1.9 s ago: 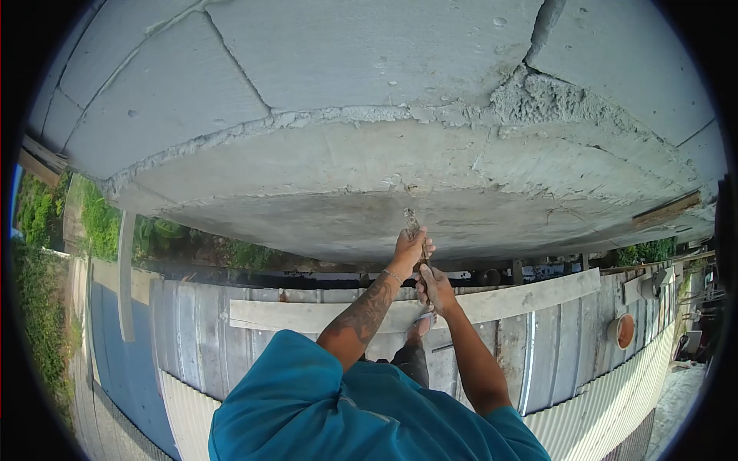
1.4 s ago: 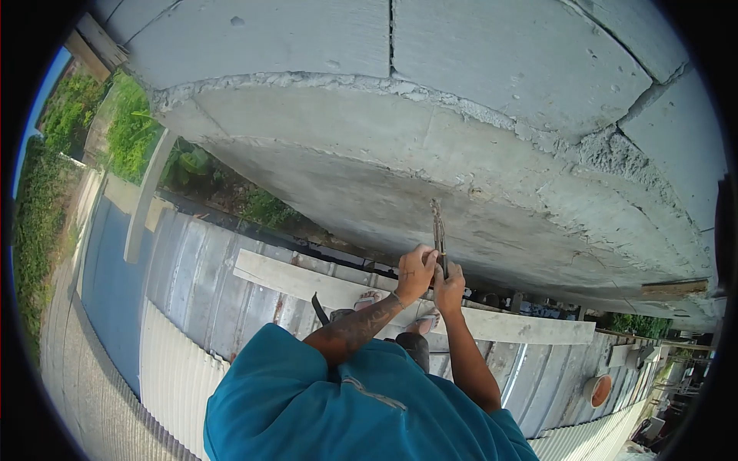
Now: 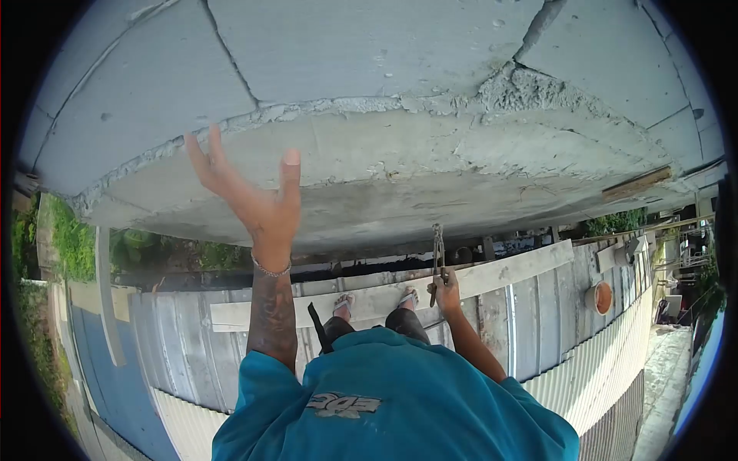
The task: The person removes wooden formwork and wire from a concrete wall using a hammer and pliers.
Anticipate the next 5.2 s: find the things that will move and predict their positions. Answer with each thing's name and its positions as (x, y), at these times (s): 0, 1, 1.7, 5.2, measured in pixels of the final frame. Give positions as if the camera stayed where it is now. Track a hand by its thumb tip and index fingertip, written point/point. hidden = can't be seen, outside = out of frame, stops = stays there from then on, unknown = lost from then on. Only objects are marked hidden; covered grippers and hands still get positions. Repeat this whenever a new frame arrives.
long metal pincer pliers: (438, 258) (495, 337) (463, 375) hidden
left hand: (293, 150)/(214, 128) (428, 81)/(355, 49) (432, 83)/(368, 52) unknown
right hand: (436, 277)/(438, 271) (493, 343)/(493, 343) (457, 381)/(456, 382) unknown

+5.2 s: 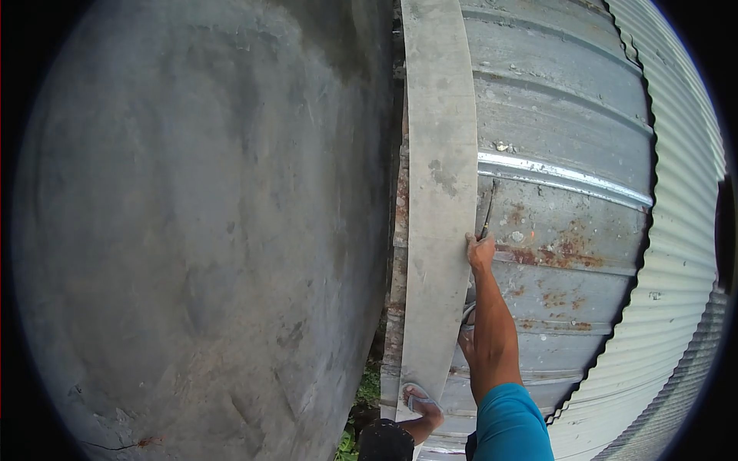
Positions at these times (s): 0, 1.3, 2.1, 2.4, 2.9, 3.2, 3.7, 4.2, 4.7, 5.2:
long metal pincer pliers: hidden (483, 218) (566, 425) (571, 443) outside outside outside outside outside outside

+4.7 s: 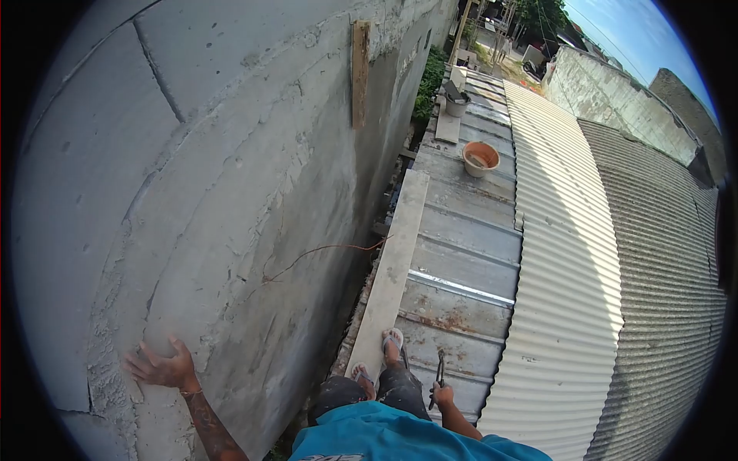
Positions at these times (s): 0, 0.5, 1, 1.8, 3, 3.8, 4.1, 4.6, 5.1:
long metal pincer pliers: (439, 375) (427, 295) (285, 185) (249, 218) (240, 232) (370, 326) (404, 349) (409, 366) (408, 366)
left hand: (166, 336)/(139, 342) (165, 333)/(136, 336) (169, 331)/(137, 335) (172, 332)/(137, 335) (174, 336)/(144, 334) (172, 339)/(150, 332) (180, 341)/(154, 337) (173, 341)/(146, 338) (174, 350)/(143, 344)
right hand: (434, 383)/(433, 387) (425, 309)/(427, 309) (284, 220)/(291, 212) (239, 259)/(244, 241) (224, 253)/(237, 251) (370, 331)/(378, 339) (404, 354)/(412, 361) (408, 370)/(410, 376) (406, 370)/(409, 371)

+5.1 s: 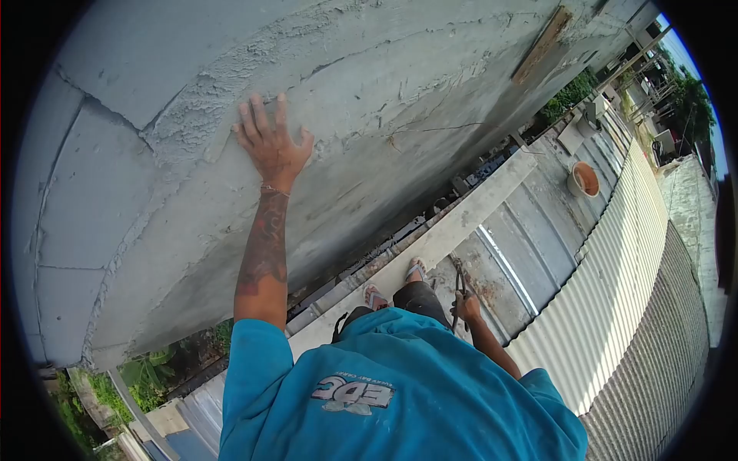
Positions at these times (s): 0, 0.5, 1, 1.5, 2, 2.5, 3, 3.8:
long metal pincer pliers: (459, 290) (440, 235) (415, 176) (368, 165) (371, 163) (378, 163) (389, 168) (390, 173)
long thin rusty wire: (444, 128) (444, 128) (362, 159) (353, 155) (354, 153) (355, 148) hidden hidden
left hand: (301, 128)/(282, 97) (374, 137)/(388, 138) (357, 159)/(365, 168) (355, 159)/(355, 168) (356, 158)/(356, 167) (359, 155)/(359, 164) (374, 139)/(381, 153) (374, 136)/(380, 148)
right hand: (456, 292)/(455, 296) (438, 240)/(436, 239) (417, 184)/(417, 185) (367, 175)/(369, 176) (370, 174)/(381, 179) (388, 156)/(388, 175) (392, 179)/(400, 176) (402, 173)/(402, 192)

